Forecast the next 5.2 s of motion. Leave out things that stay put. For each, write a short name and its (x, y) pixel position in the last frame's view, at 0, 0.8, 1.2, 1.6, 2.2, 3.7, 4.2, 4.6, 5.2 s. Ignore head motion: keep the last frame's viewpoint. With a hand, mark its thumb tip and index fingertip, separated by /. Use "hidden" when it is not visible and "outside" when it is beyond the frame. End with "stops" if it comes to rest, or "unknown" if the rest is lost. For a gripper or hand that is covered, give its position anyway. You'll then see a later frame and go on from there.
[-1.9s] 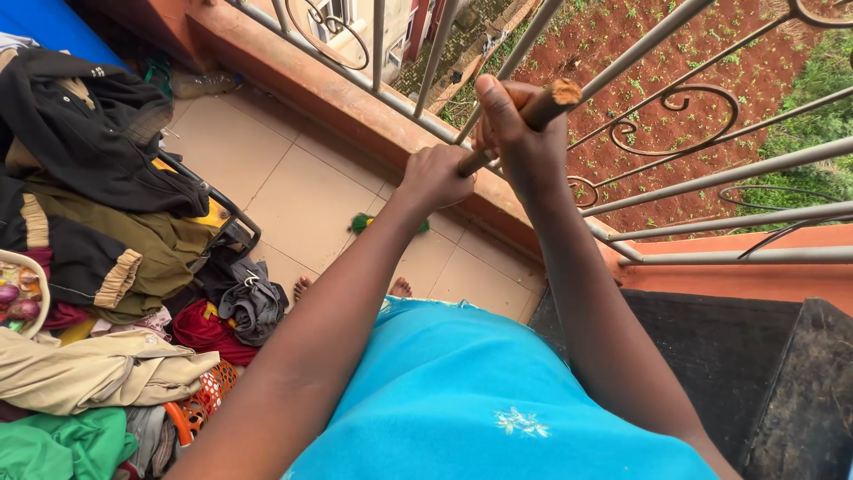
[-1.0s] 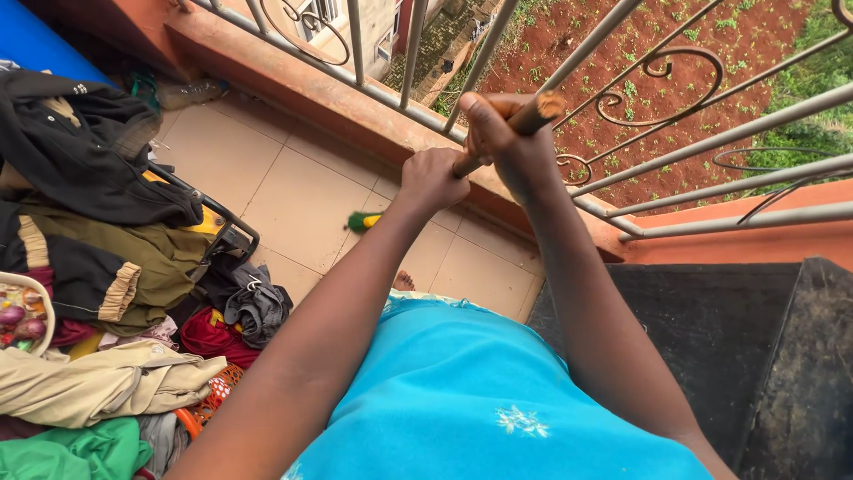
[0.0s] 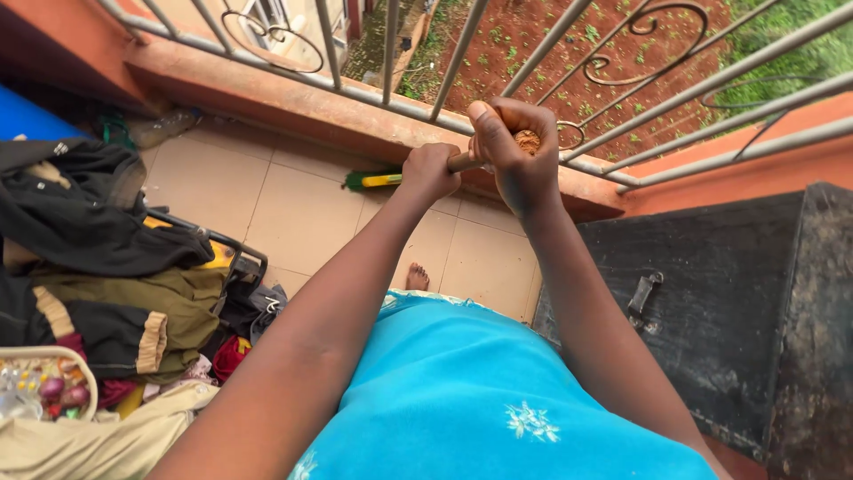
wooden-handled broom with green and yellow head: (458, 161) (488, 165) (482, 180) (505, 190) (478, 191) (489, 213) (584, 224) (596, 222) (588, 215)
left hand: (453, 167)/(455, 166) (470, 171)/(471, 172) (468, 182)/(473, 173) (495, 195)/(499, 192) (469, 196)/(475, 188) (472, 215)/(476, 205) (556, 228)/(559, 222) (551, 228)/(555, 221) (554, 217)/(559, 208)
right hand: (478, 108)/(484, 142) (572, 86)/(569, 104) (569, 131)/(561, 183) (574, 126)/(566, 185) (536, 142)/(536, 198) (545, 176)/(542, 227) (684, 170)/(675, 228) (741, 170)/(714, 222) (678, 183)/(671, 232)

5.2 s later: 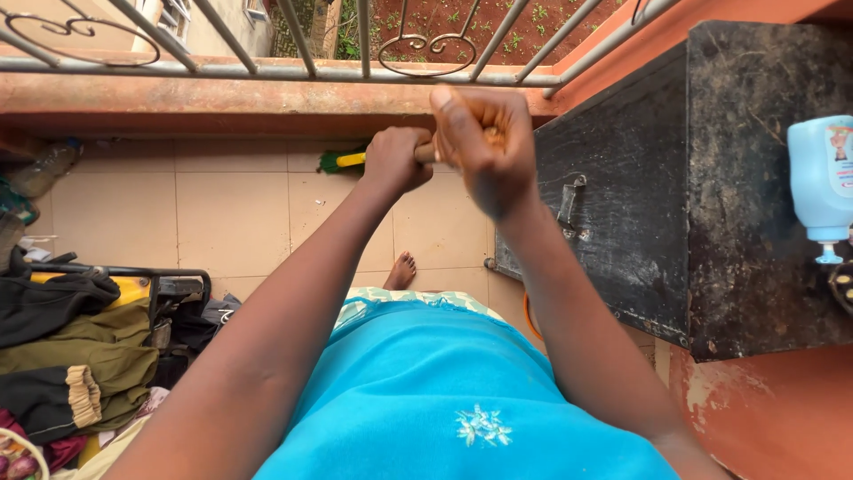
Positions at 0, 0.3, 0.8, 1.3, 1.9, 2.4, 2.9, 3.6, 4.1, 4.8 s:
wooden-handled broom with green and yellow head: (425, 155) (435, 167) (417, 157) (446, 167) (469, 190) (465, 175) (530, 178) (508, 169) (562, 185) (562, 204)
left hand: (426, 163)/(428, 152) (433, 173)/(438, 167) (417, 168)/(418, 155) (440, 171)/(449, 161) (468, 198)/(470, 189) (458, 181)/(466, 164) (510, 188)/(513, 179) (496, 172)/(499, 163) (542, 187)/(541, 181) (531, 216)/(520, 207)
right hand: (440, 94)/(461, 153) (452, 101)/(476, 159) (427, 91)/(450, 152) (472, 114)/(488, 179) (490, 112)/(511, 180) (498, 136)/(509, 194) (609, 105)/(604, 174) (565, 109)/(574, 174) (657, 131)/(644, 196) (706, 109)/(678, 179)

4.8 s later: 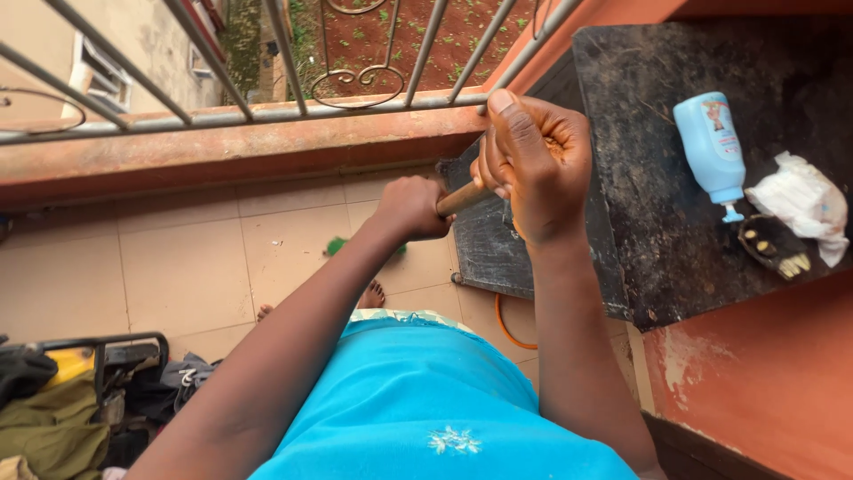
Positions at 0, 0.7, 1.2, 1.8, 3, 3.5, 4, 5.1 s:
wooden-handled broom with green and yellow head: (456, 201) (374, 192) (316, 196) (262, 200) (168, 246) (96, 267) (80, 276) (21, 327)
left hand: (452, 221)/(442, 214) (387, 208)/(384, 204) (341, 202)/(335, 201) (298, 201)/(291, 195) (235, 240)/(234, 243) (171, 256)/(172, 247) (174, 262)/(179, 265) (120, 302)/(123, 298)
right hand: (503, 97)/(501, 158) (346, 89)/(381, 155) (256, 125)/(295, 172) (170, 136)/(215, 181) outside/(50, 227) outside outside outside

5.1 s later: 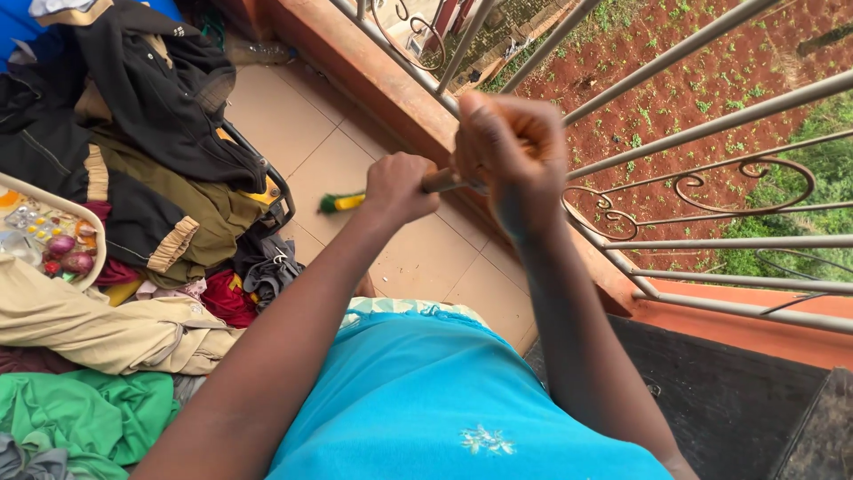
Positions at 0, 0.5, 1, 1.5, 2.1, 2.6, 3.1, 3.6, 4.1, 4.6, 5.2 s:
wooden-handled broom with green and yellow head: (439, 181) (419, 208) (379, 231) (417, 315) (418, 359) (413, 346) (443, 357) (386, 319) (360, 313) (340, 231) (339, 164)
left hand: (427, 191)/(429, 189) (411, 215)/(411, 216) (377, 225)/(380, 221) (405, 289)/(406, 289) (405, 322)/(404, 318) (408, 301)/(402, 297) (437, 318)/(428, 321) (393, 285)/(391, 280) (378, 277)/(375, 274) (360, 208)/(357, 204) (351, 147)/(347, 151)
right hand: (476, 99)/(487, 160) (428, 123)/(449, 184) (380, 196)/(411, 237) (415, 311)/(458, 347) (422, 396)/(464, 417) (445, 380)/(444, 390) (456, 373)/(491, 395) (376, 333)/(403, 369) (318, 325)/(359, 361) (299, 204)/(343, 252) (284, 85)/(332, 142)

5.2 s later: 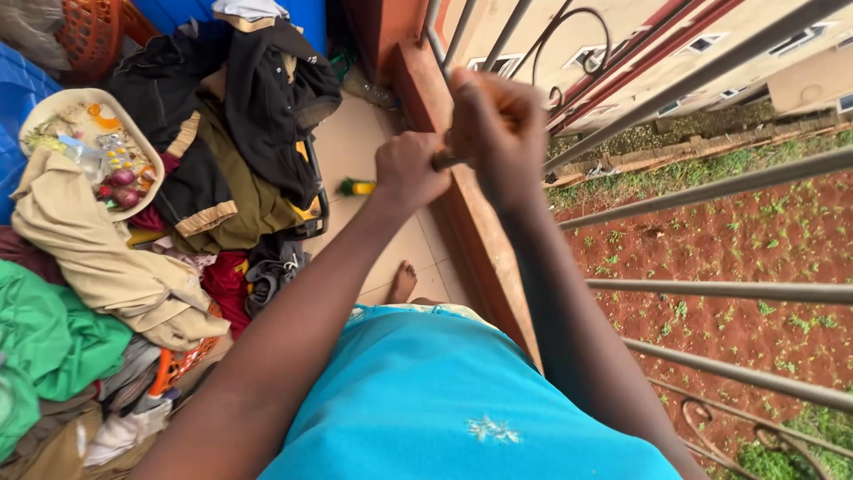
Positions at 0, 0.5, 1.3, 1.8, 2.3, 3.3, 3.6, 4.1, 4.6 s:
wooden-handled broom with green and yellow head: (443, 160) (455, 154) (377, 123) (359, 71) (354, 29) (350, 10) (361, 31) (363, 20) (377, 44)
left hand: (444, 157)/(439, 159) (450, 167)/(444, 166) (392, 136)/(381, 132) (381, 91)/(376, 87) (371, 64)/(366, 62) (369, 48)/(368, 44) (381, 62)/(380, 55) (383, 54)/(377, 53) (396, 66)/(388, 65)
right hand: (464, 74)/(470, 131) (474, 50)/(489, 112) (365, 24)/(391, 85) outside/(366, 20) outside outside outside outside outside/(386, 4)

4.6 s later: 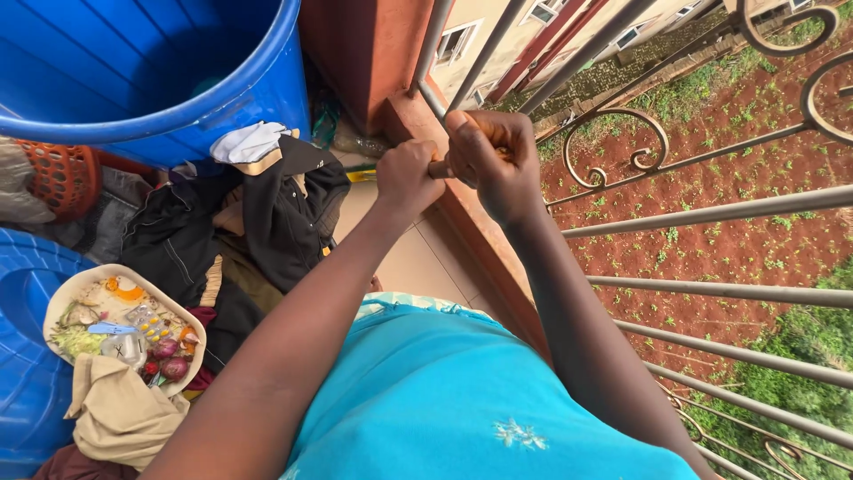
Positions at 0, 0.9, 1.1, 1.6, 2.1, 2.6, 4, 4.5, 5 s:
wooden-handled broom with green and yellow head: (439, 169) (462, 186) (462, 193) (477, 198) (473, 215) (430, 216) (455, 268) (463, 285) (452, 284)
left hand: (440, 163)/(431, 164) (465, 186)/(457, 183) (459, 192)/(453, 189) (469, 201)/(464, 194) (460, 216)/(461, 215) (428, 211)/(425, 205) (449, 243)/(435, 246) (450, 267)/(440, 262) (454, 257)/(443, 252)
right hand: (455, 116)/(476, 166) (496, 136)/(500, 186) (492, 143)/(505, 196) (524, 131)/(540, 190) (500, 145)/(527, 198) (448, 169)/(475, 220) (478, 243)/(493, 288) (480, 269)/(518, 310) (465, 269)/(482, 294)

